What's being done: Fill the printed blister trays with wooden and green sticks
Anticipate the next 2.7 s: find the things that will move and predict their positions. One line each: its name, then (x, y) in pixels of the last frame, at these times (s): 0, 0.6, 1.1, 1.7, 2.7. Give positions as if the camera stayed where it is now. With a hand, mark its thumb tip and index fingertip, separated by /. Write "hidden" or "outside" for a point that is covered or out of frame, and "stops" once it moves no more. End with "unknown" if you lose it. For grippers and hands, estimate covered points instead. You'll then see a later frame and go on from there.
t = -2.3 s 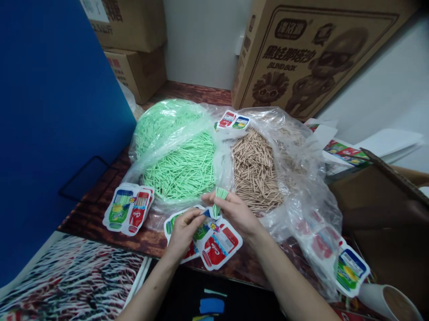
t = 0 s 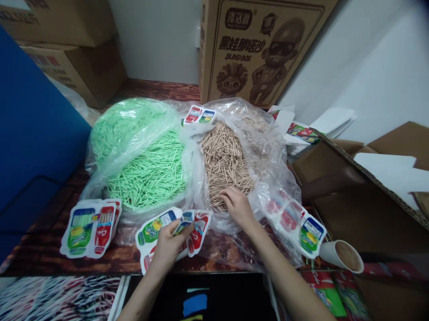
printed soda-can blister tray: (190, 232) (177, 232) (181, 231) (181, 232) (174, 232)
bunch of wooden sticks: hidden hidden (239, 183) (226, 206) (234, 196)
left hand: (194, 226)/(191, 232) (184, 223)/(182, 221) (188, 223)/(185, 220) (188, 224)/(185, 221) (180, 225)/(178, 220)
right hand: (220, 196)/(216, 199) (225, 184)/(222, 188) (236, 185)/(236, 184) (225, 207)/(221, 209) (230, 196)/(229, 200)

